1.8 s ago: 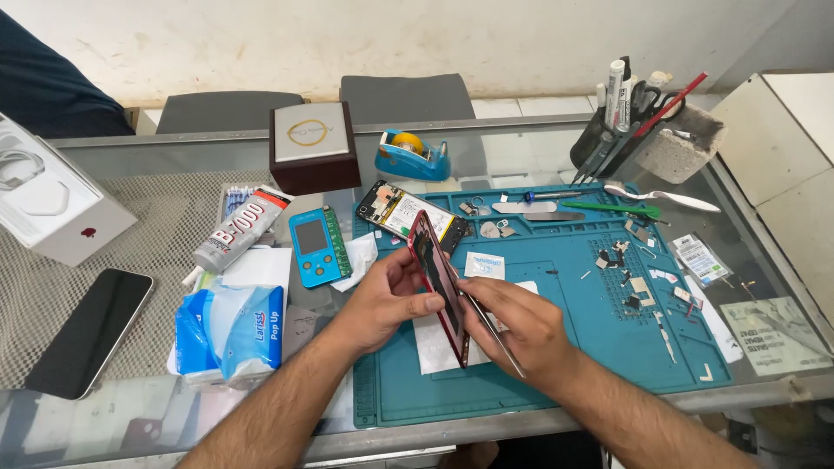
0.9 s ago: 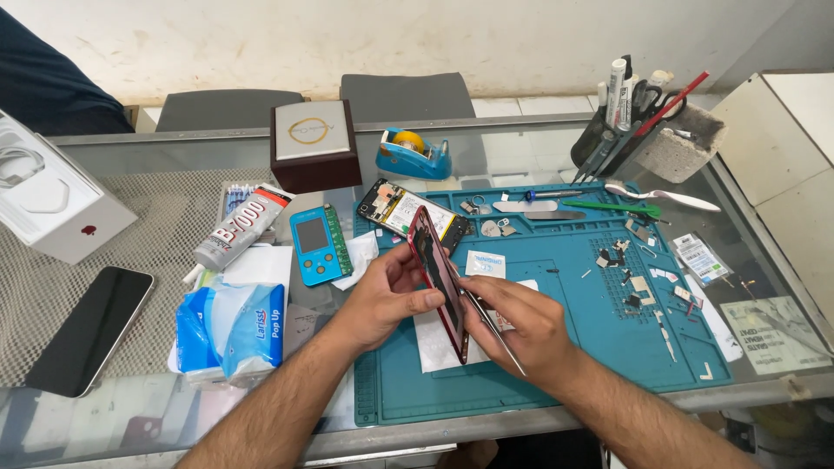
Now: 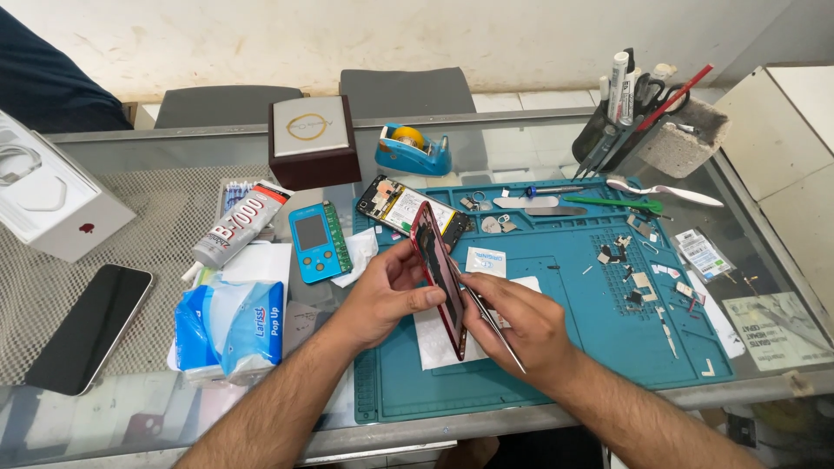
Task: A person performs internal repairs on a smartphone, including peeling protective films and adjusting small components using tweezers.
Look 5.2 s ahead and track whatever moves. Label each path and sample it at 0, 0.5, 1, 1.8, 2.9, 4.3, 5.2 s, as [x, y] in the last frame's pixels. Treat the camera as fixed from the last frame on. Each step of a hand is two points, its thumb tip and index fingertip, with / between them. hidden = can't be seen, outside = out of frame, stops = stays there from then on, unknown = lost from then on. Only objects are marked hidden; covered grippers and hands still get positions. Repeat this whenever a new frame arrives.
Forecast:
red phone screen assembly with pink backing: [440, 280] [439, 279] [438, 301] [454, 315] [446, 306] [451, 306] [460, 312]
silver metal tweezers: [495, 328] [497, 327] [517, 322] [512, 318] [515, 338] [509, 341] [509, 324]
left hand: [444, 294]/[443, 243] [441, 291]/[440, 241] [427, 297]/[458, 252] [451, 347]/[475, 280] [439, 319]/[452, 273] [452, 331]/[456, 262] [457, 347]/[467, 272]
right hand: [467, 296]/[459, 278] [466, 295]/[461, 277] [479, 300]/[483, 273] [469, 298]/[479, 285] [470, 304]/[470, 284] [472, 303]/[473, 289] [470, 292]/[476, 277]

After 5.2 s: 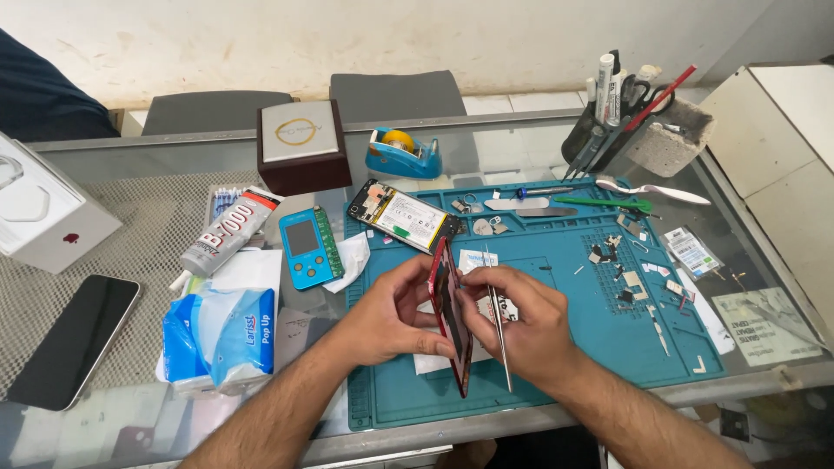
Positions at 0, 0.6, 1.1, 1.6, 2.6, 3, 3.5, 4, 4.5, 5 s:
red phone screen assembly with pink backing: [451, 315] [453, 315] [427, 301] [414, 301] [421, 306] [423, 304] [424, 305] [428, 305] stops
silver metal tweezers: [500, 326] [498, 323] [539, 324] [507, 331] [508, 331] [516, 327] [517, 326] [513, 326] [519, 319] [525, 316]
left hand: [449, 351]/[457, 275] [463, 358]/[458, 280] [416, 281]/[445, 269] [404, 274]/[441, 275] [418, 286]/[449, 270] [421, 281]/[447, 268] [421, 280]/[446, 268] [427, 285]/[446, 266] [438, 302]/[452, 270] [432, 292]/[449, 266]
right hand: [461, 294]/[466, 279] [462, 293]/[468, 281] [530, 289]/[487, 263] [465, 301]/[469, 286] [462, 301]/[457, 286] [465, 300]/[463, 288] [464, 295]/[464, 283] [458, 298]/[457, 288] [462, 295]/[462, 287] [470, 295]/[472, 288]

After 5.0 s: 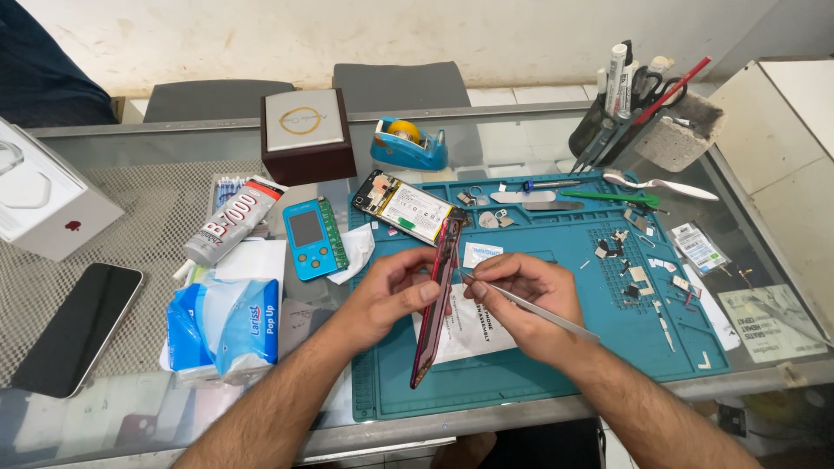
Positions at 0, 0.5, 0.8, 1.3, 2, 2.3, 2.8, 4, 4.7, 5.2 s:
red phone screen assembly with pink backing: [437, 300] [432, 296] [432, 295] [421, 289] [422, 269] [384, 274] [386, 267] [369, 281] stops
silver metal tweezers: [533, 309] [538, 304] [541, 306] [562, 302] [560, 272] [563, 284] [577, 306] [579, 301] [567, 292] [573, 300]
tiny thin reddish phone part: hidden hidden hidden [494, 235] [509, 216] [508, 223] [507, 260] [463, 231] [495, 267] [503, 274]
left hand: [439, 284]/[455, 258] [432, 276]/[452, 256] [434, 279]/[453, 256] [438, 266]/[437, 268] [405, 268]/[414, 244] [375, 278]/[360, 260] [374, 289]/[349, 275] [468, 246]/[474, 238] [492, 275]/[497, 256] [504, 280]/[503, 276]
right hand: [477, 288]/[479, 281] [484, 279]/[486, 275] [486, 275]/[488, 269] [507, 262]/[510, 259] [517, 241]/[517, 238] [516, 248]/[521, 242] [517, 278]/[519, 272] [537, 262]/[511, 249] [507, 277]/[518, 266] [511, 288]/[527, 277]

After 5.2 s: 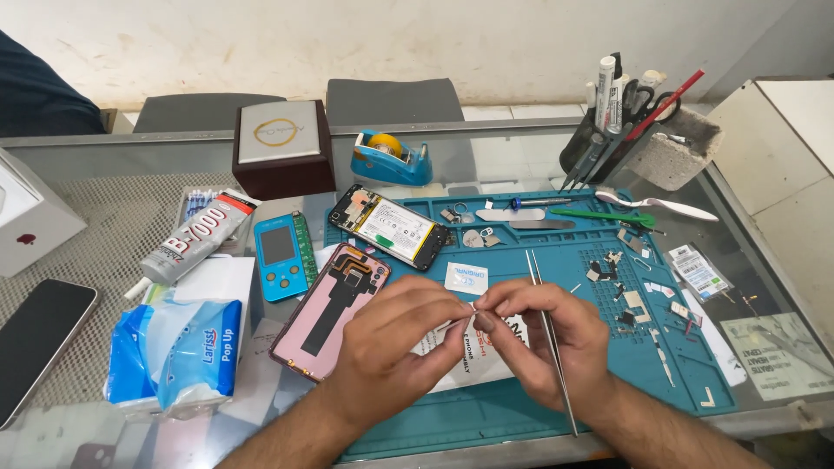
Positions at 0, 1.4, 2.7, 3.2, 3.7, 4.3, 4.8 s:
silver metal tweezers: [553, 341] [544, 359] [528, 358] [526, 356] [523, 356] [534, 346] [536, 341]
right hand: [484, 325]/[500, 314] [477, 330]/[494, 318] [477, 322]/[485, 318] [472, 322]/[483, 316] [472, 320]/[480, 314] [478, 313]/[487, 299] [481, 316]/[488, 295]

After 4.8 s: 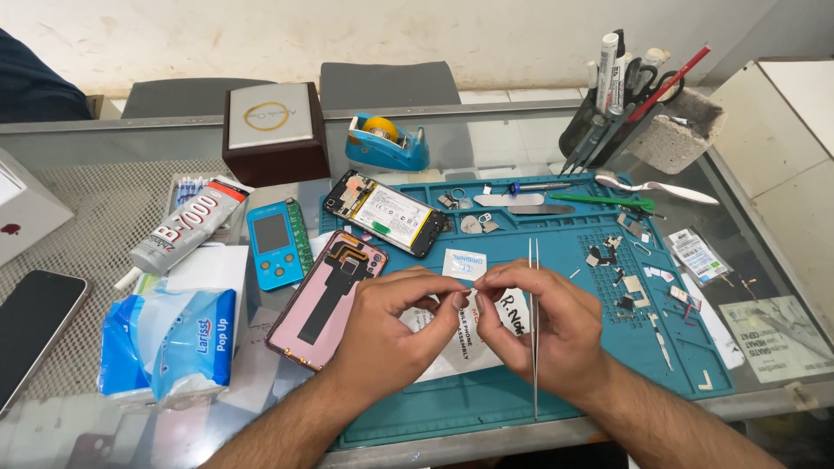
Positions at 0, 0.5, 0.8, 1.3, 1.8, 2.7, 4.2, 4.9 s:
silver metal tweezers: [534, 327] [534, 326] [532, 326] [532, 325] [542, 321] [529, 330] [528, 339] [539, 349]
left hand: [460, 298]/[471, 293] [464, 300]/[471, 302] [464, 299]/[472, 304] [461, 299]/[469, 310] [448, 294]/[471, 299] stops
right hand: [479, 302]/[486, 280] [481, 300]/[488, 280] [479, 300]/[487, 281] [478, 300]/[487, 282] [484, 295]/[493, 277] [469, 303]/[479, 291] [476, 308]/[487, 305] [483, 316]/[497, 311]

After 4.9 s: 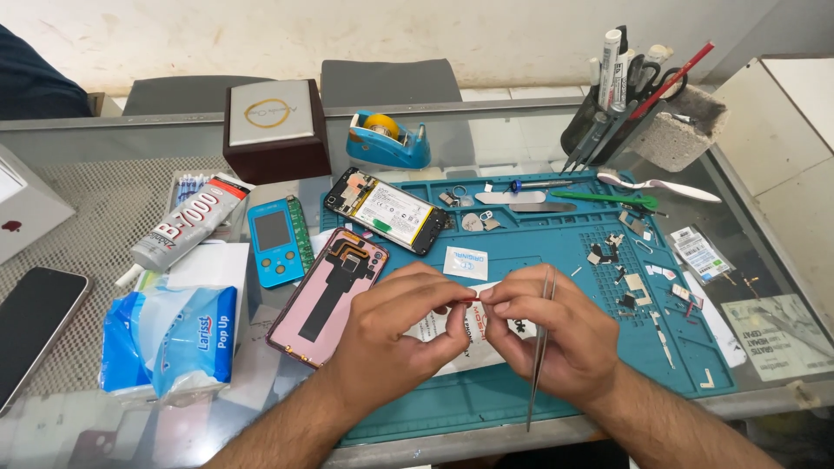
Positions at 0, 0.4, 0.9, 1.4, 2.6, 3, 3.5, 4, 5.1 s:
silver metal tweezers: [540, 348] [540, 348] [538, 339] [699, 302] hidden hidden hidden hidden hidden
tiny thin reddish phone part: [474, 300] [472, 299] [477, 294] [444, 270] [460, 296] [457, 296] [462, 300] stops
left hand: [469, 302]/[473, 297] [477, 305]/[472, 297] [471, 305]/[476, 291] [437, 271]/[436, 256] [451, 299]/[457, 286] [455, 304]/[462, 297] [459, 307]/[463, 304] stops
right hand: [484, 315]/[498, 310] [483, 313]/[498, 310] [476, 303]/[495, 297] [667, 235]/[632, 195] [714, 181]/[712, 170] [573, 86]/[631, 26] [580, 80]/[633, 29] [621, 81]/[627, 59] [607, 78]/[616, 71]

